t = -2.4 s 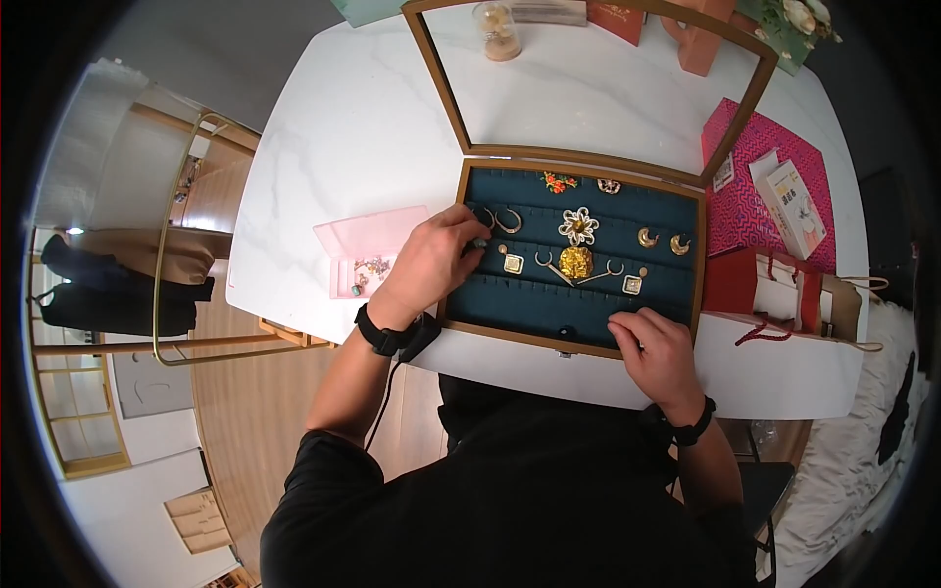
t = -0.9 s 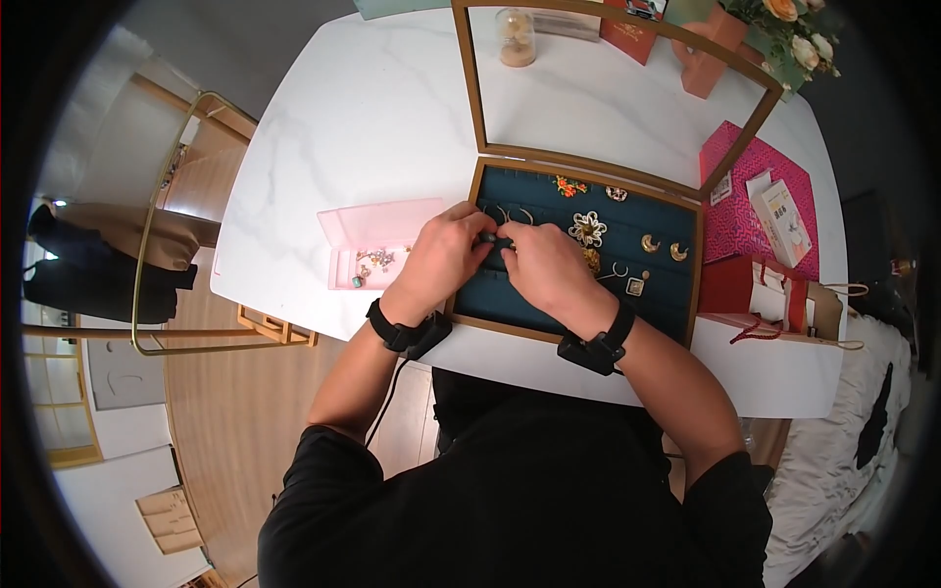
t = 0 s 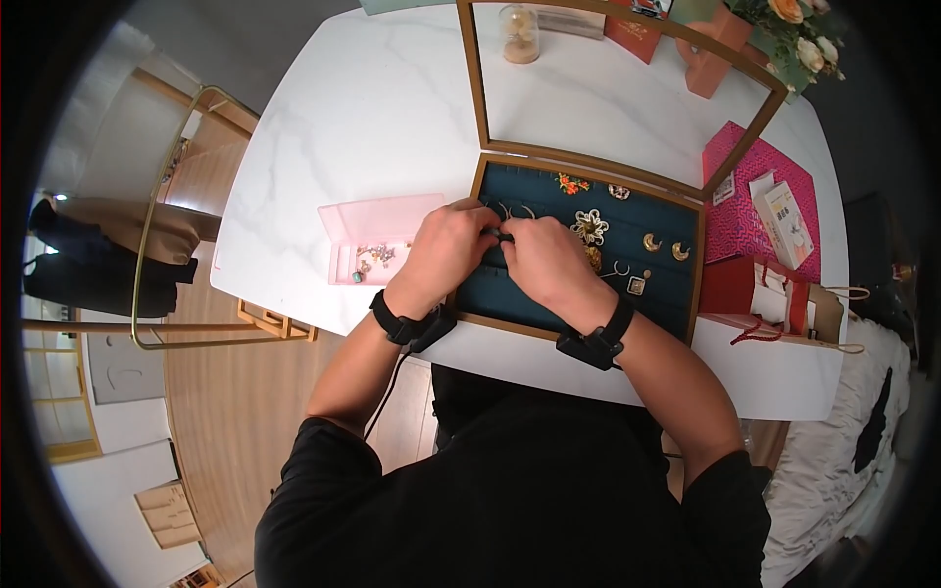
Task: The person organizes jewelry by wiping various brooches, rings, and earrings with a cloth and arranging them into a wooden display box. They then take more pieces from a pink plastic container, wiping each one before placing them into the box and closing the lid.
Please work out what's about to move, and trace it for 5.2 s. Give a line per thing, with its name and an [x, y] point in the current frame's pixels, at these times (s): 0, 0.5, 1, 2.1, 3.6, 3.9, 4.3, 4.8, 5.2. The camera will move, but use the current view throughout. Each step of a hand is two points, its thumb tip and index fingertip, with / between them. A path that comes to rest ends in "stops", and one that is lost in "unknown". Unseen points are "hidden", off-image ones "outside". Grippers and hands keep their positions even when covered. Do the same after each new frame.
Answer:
left hand: [488, 241]/[493, 224] [487, 239]/[493, 225] [486, 240]/[491, 226] [487, 241]/[491, 225] [487, 248]/[492, 230] [486, 249]/[494, 227] [355, 247]/[350, 236] [351, 277]/[352, 267] [358, 274]/[360, 263]
right hand: [507, 246]/[506, 238] [509, 244]/[509, 239] [518, 250]/[522, 248] [527, 263]/[527, 255] [639, 337]/[637, 330] [640, 337]/[638, 329] [643, 340]/[641, 332] [624, 335]/[619, 326] [619, 338]/[616, 330]

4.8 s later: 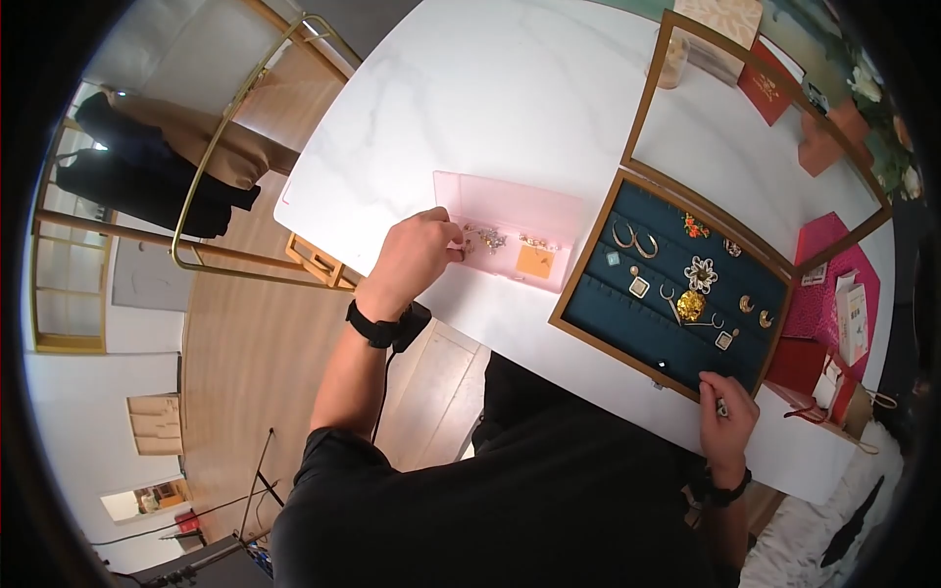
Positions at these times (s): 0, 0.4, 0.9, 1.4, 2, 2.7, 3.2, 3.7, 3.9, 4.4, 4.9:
teal square stud earring: [453, 247] [466, 247] [466, 235] [477, 240] [501, 244] [654, 335] [733, 389] stops
small white wiping cloth: [722, 407] [717, 411] [719, 411] [712, 412] [722, 417] [730, 434] [752, 407] [745, 406] stops
left hand: [453, 253]/[455, 244] [461, 253]/[465, 242] [463, 243]/[465, 234] [468, 245]/[473, 232] [495, 249]/[504, 235] [713, 410]/[714, 404] [719, 403]/[725, 391] [718, 387]/[738, 376] stops
right hand: [706, 385]/[705, 376] [700, 387]/[701, 378] [701, 389]/[702, 380] [696, 390]/[696, 381] [705, 393]/[707, 384] [713, 415]/[727, 399] [729, 397]/[730, 379] [732, 386]/[719, 376] [732, 387]/[715, 377] [729, 389]/[712, 376] [733, 395]/[714, 382]

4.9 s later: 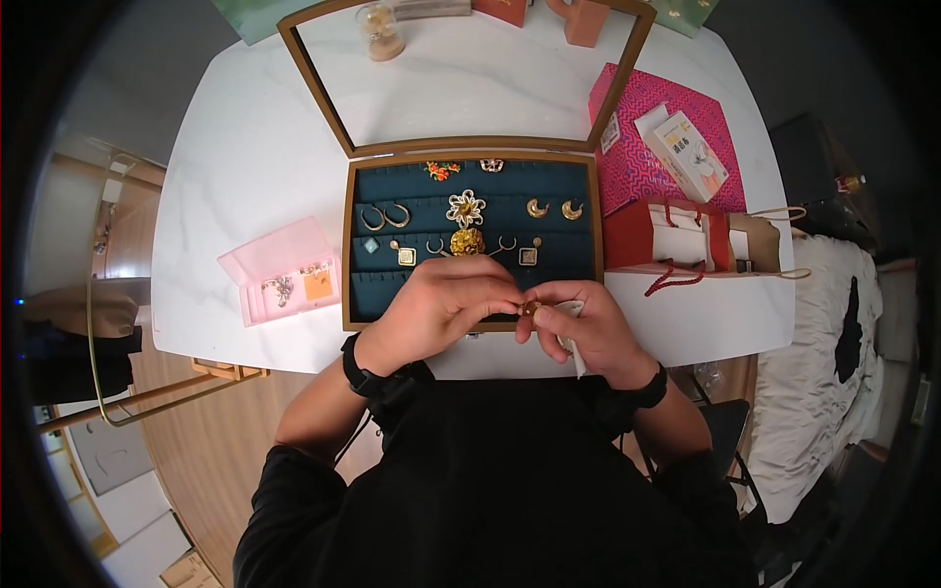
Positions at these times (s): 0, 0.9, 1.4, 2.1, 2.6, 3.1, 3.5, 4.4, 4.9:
teal square stud earring: [528, 309] [521, 318] [524, 314] [527, 312] [558, 252] [561, 236] [565, 234] [562, 235] [557, 239]
left hand: [511, 311]/[518, 297] [509, 334]/[507, 312] [512, 329]/[514, 314] [518, 310]/[519, 306] [489, 308]/[490, 298] [456, 339]/[456, 330] stops
right hand: [536, 311]/[513, 307] [527, 320]/[508, 317] [529, 312]/[506, 312] [528, 326]/[530, 300] [555, 267]/[558, 243] [564, 244]/[566, 225] [565, 242]/[567, 221] [571, 244]/[564, 226] [563, 246]/[556, 231]

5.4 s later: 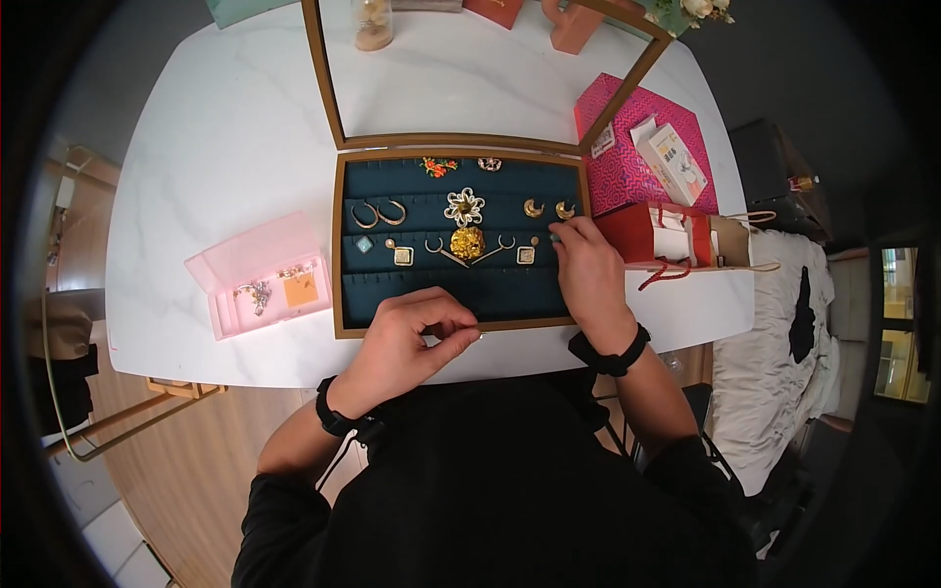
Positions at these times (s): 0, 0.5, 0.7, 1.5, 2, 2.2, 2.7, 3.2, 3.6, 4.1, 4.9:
left hand: [470, 334]/[469, 329] [474, 334]/[472, 327] [473, 333]/[471, 326] [471, 329]/[469, 325] [444, 327]/[440, 321] [421, 338]/[414, 332] [321, 349]/[308, 353] [244, 312]/[241, 298] [263, 307]/[261, 297] [258, 304]/[255, 294] [242, 288]/[240, 279]
right hand: [558, 246]/[554, 229] [562, 243]/[553, 225] [562, 244]/[553, 226] [563, 250]/[564, 228] [571, 267]/[572, 251] [556, 286]/[560, 271] [525, 307]/[529, 296] [508, 303]/[510, 292] [511, 315]/[519, 305] [527, 308]/[535, 297] [542, 308]/[547, 298]

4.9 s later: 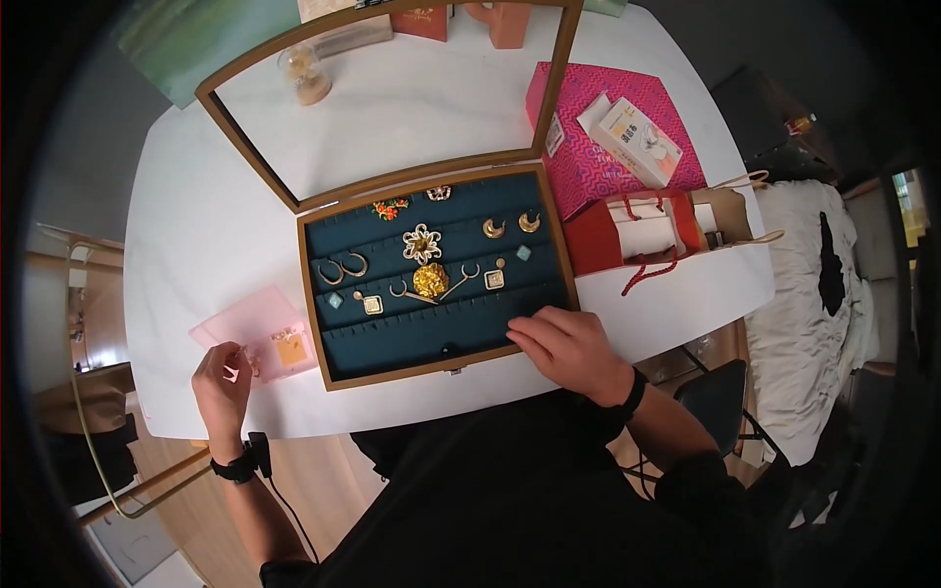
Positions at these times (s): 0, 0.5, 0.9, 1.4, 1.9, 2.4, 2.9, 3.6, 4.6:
teal square stud earring: [334, 300] [334, 300] [334, 300] [334, 300] [334, 301] [336, 295] hidden hidden [286, 327]
teal square stud earring: [523, 253] [523, 253] [524, 252] [525, 251] [513, 258] [513, 296] [506, 304] [411, 328] hidden
small white wiping cloth: hidden hidden hidden hidden [534, 277] [543, 316] [535, 322] [455, 331] [420, 358]
silver dangling jewelry piece: [250, 360] [247, 364] [388, 343] [398, 345] [399, 353] [399, 353] [399, 353] [399, 353] hidden
left hand: [240, 357]/[237, 349] [248, 372]/[242, 367] [392, 368]/[387, 358] [385, 371]/[387, 364] [335, 323]/[323, 310] [334, 305]/[327, 289] [326, 309]/[321, 297] [329, 330]/[322, 312] [362, 388]/[352, 380]
right hand: [515, 333]/[517, 323] [519, 320]/[521, 305] [520, 266]/[525, 248] [522, 258]/[528, 242] [512, 265]/[518, 246] [513, 305]/[514, 286] [505, 314]/[507, 294] [415, 341]/[412, 320] [376, 368]/[368, 362]

